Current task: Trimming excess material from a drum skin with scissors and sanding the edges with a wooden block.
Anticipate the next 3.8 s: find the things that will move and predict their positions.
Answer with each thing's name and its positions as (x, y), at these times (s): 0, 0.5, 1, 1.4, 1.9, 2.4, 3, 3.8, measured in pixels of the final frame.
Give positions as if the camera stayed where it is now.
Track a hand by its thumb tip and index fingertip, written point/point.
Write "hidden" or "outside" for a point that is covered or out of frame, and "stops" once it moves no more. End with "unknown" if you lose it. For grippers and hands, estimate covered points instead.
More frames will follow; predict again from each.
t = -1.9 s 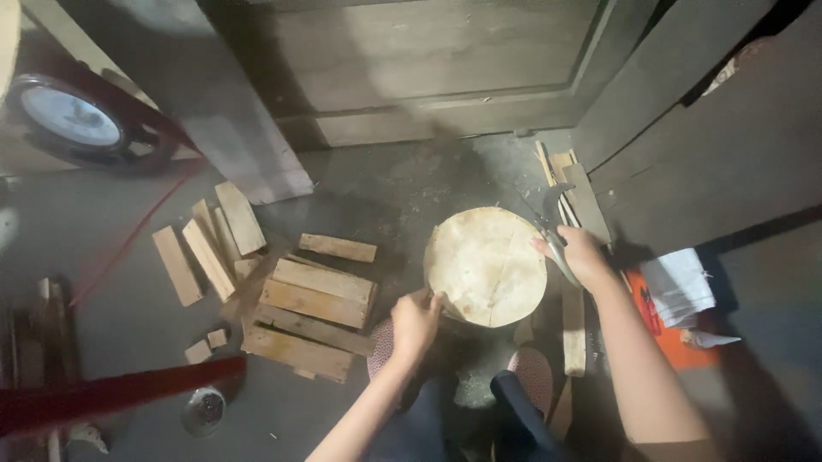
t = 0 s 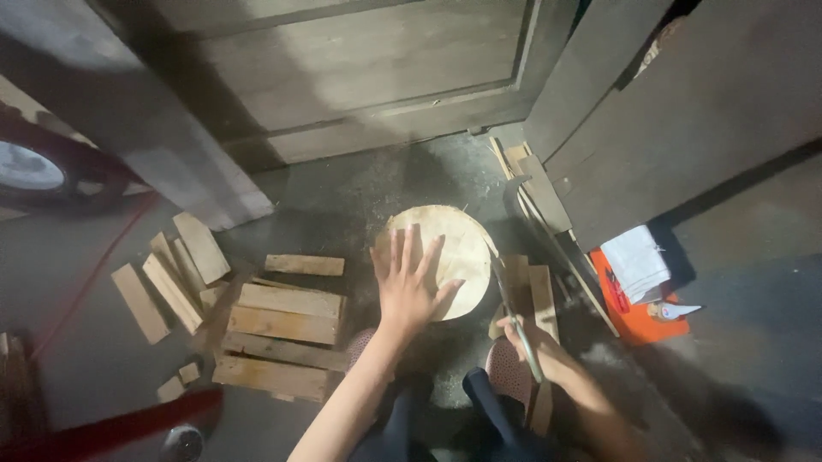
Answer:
large metal scissors: (511, 314) (504, 275) (509, 271) (508, 269) (508, 268) (508, 263) stops
right hand: (508, 327)/(497, 332) (485, 279)/(504, 274) (492, 269)/(505, 282) (492, 274)/(508, 283) (488, 263)/(510, 286) (493, 267)/(510, 289) (491, 256)/(509, 275) (494, 257)/(513, 276)

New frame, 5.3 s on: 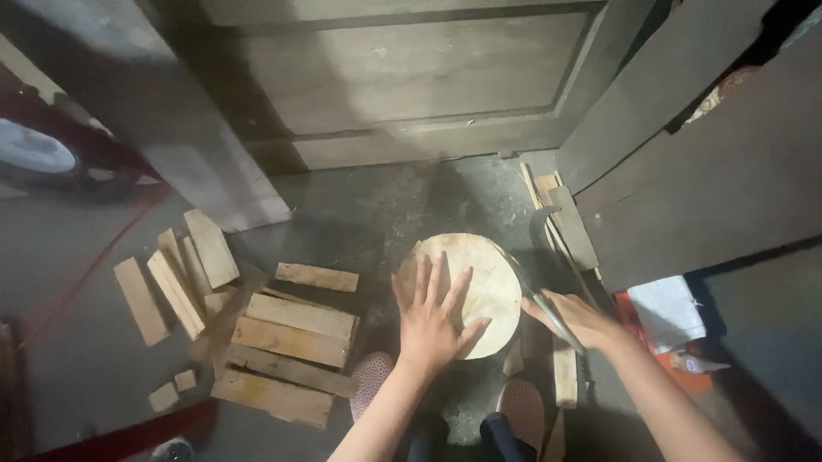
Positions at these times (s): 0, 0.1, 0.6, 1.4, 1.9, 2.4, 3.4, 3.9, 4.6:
large metal scissors: (537, 298) (537, 301) (529, 290) (529, 287) (525, 280) (526, 277) (532, 268) (530, 266) (586, 247)
right hand: (515, 293)/(532, 305) (514, 294)/(537, 300) (504, 286)/(535, 279) (513, 285)/(532, 299) (506, 274)/(532, 302) (502, 274)/(526, 284) (522, 269)/(533, 292) (516, 258)/(536, 276) (560, 255)/(578, 260)

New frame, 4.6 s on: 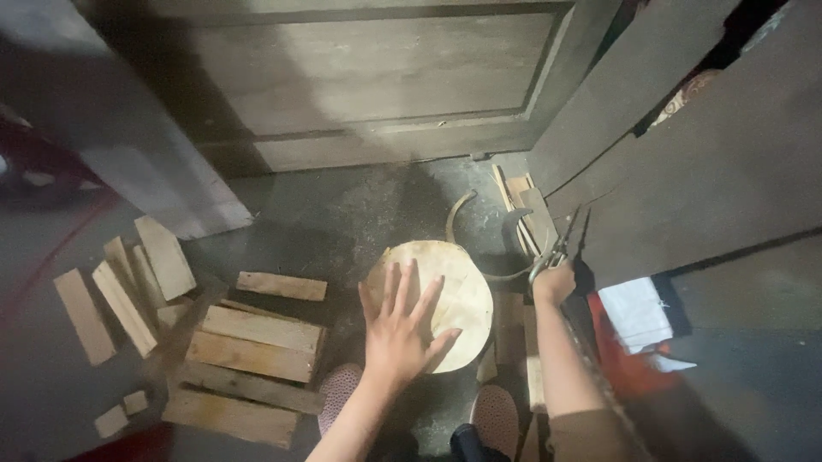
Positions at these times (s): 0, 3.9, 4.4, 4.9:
left hand: (456, 331)/(441, 278) (378, 385)/(373, 388) (362, 324)/(358, 310) (365, 314)/(359, 298)

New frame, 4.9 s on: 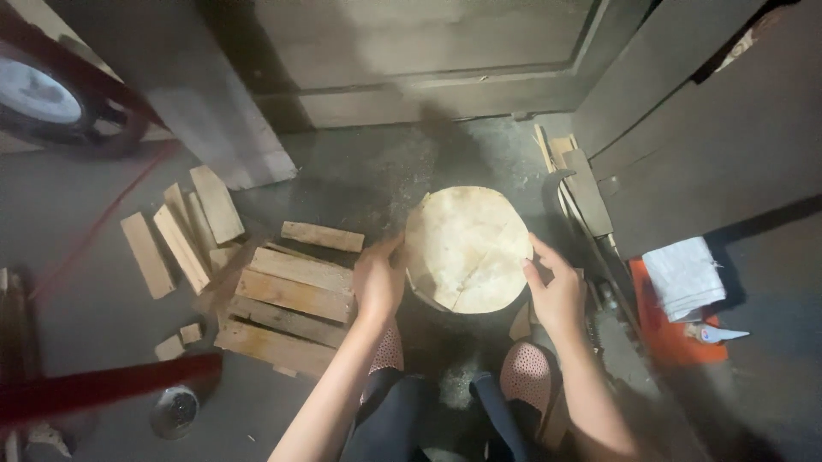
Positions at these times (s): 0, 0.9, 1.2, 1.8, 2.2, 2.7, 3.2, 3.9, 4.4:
left hand: (405, 250)/(398, 237) (446, 285)/(388, 267) (466, 295)/(393, 257) (472, 289)/(401, 248) (459, 309)/(393, 256) (413, 271)/(373, 243) (375, 333)/(372, 326) (414, 299)/(376, 263) (403, 302)/(362, 273)
right hand: (524, 263)/(531, 236) (507, 190)/(496, 177) (505, 198)/(492, 190) (506, 198)/(497, 192) (513, 209)/(507, 197) (557, 269)/(551, 259) (629, 404)/(634, 412) (592, 412)/(593, 413) (594, 418)/(605, 405)

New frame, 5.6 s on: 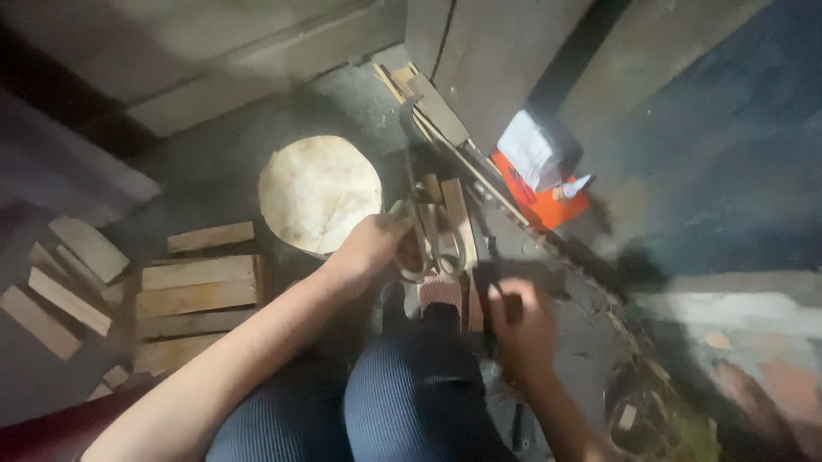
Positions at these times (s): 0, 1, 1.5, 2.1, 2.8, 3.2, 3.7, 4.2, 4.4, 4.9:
large metal scissors: (423, 225) (386, 213) (381, 259) (434, 220) (412, 156) (404, 176) (427, 193) (408, 185) (404, 179) (405, 175)
long dark hand saw: hidden (583, 291) (484, 174) (457, 139) stops
left hand: (419, 220)/(421, 240) (372, 214)/(387, 233) (376, 263)/(379, 293) (422, 250)/(420, 252) (285, 242)/(273, 228) (284, 245)/(270, 223) (349, 215)/(333, 179) (357, 213)/(343, 175) stops
right hand: (489, 299)/(502, 288) (611, 338)/(614, 329) (508, 230)/(520, 218) (437, 276)/(448, 238) (389, 164)/(402, 169) (375, 180)/(400, 181) (402, 189)/(438, 177) (389, 187)/(413, 178) (386, 184)/(409, 171) (393, 185)/(406, 164)

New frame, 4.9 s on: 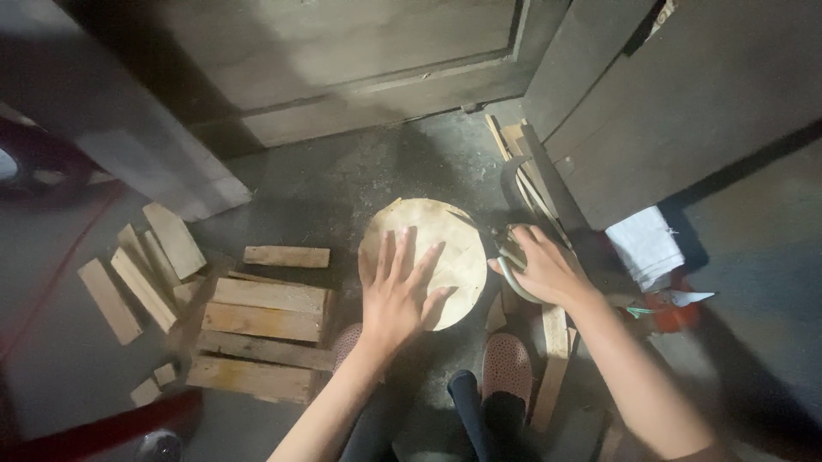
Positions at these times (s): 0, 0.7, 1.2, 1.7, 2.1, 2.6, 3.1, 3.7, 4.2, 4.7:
large metal scissors: (503, 250) (530, 265) (553, 345) (579, 435) (597, 431) stops
left hand: (449, 288)/(440, 245) (450, 288)/(441, 242) (392, 241)/(381, 212) (379, 214)/(378, 194) (391, 210)/(399, 193) (390, 211)/(397, 192) (371, 281)/(363, 289) (373, 352)/(375, 370) (380, 360)/(371, 373) (379, 357)/(375, 362)
right hand: (492, 264)/(509, 240) (505, 279)/(525, 284) (598, 450)/(601, 420) (581, 435)/(581, 416) (471, 332)/(486, 306) (447, 304)/(482, 297) (472, 283)/(492, 251) (527, 324)/(530, 316) (514, 305)/(543, 299) (525, 315)/(543, 296)

